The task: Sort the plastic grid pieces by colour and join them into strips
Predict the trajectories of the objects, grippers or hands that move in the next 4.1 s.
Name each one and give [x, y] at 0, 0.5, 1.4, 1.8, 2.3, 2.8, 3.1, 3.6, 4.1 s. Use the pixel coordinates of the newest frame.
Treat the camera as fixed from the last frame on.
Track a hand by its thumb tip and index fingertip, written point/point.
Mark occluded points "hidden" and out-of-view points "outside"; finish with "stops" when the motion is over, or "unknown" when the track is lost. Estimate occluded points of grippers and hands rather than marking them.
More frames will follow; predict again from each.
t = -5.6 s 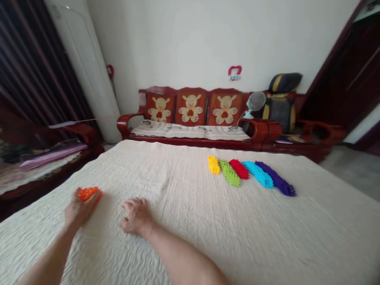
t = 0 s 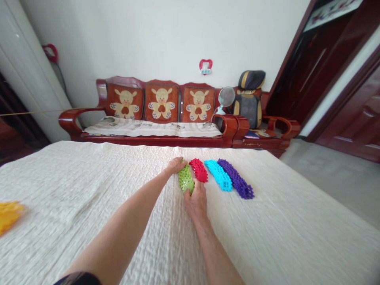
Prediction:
stack of green plastic grid pieces: [186, 178] [186, 179] [169, 184] [106, 194] [18, 193] [29, 194] stops
left hand: [187, 160]/[185, 156] [186, 167]/[187, 165] [172, 190]/[170, 169] [104, 201]/[102, 179] [21, 193]/outside [53, 185]/[51, 179] [136, 177]/[139, 172] [193, 160]/[192, 158] [196, 161]/[199, 159]
right hand: [190, 190]/[192, 179] [190, 189]/[194, 177] [178, 194]/[177, 182] [115, 204]/[117, 191] [40, 232]/[41, 223] [149, 194]/[144, 185] [199, 184]/[198, 178] [202, 187]/[200, 179] [202, 187]/[200, 179]

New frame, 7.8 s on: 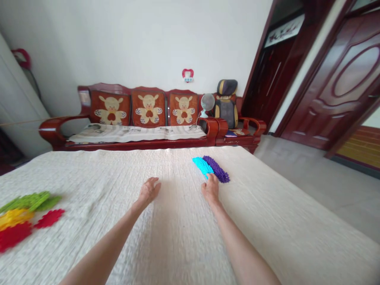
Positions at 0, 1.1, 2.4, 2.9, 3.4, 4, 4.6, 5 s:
stack of light blue plastic grid pieces: [203, 166] [205, 169] [150, 181] [71, 201] [58, 204] stops
left hand: [158, 183]/[159, 179] [203, 160]/[201, 157] [139, 177]/[139, 171] [39, 200]/[47, 196] [114, 183]/[118, 178] unknown
right hand: [206, 183]/[205, 175] [207, 183]/[209, 173] [151, 193]/[153, 180] [80, 214]/[72, 201] [171, 193]/[167, 184] [219, 179]/[227, 171] stops

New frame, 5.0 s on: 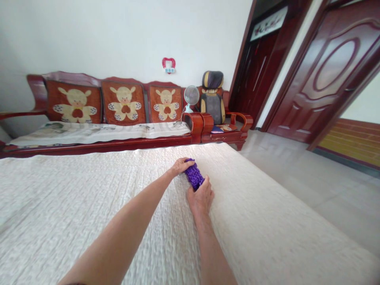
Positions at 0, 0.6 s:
stack of purple plastic grid pieces: [194, 174] [171, 179]
left hand: [195, 163]/[195, 163] [166, 169]/[168, 168]
right hand: [195, 187]/[206, 175] [170, 194]/[181, 177]

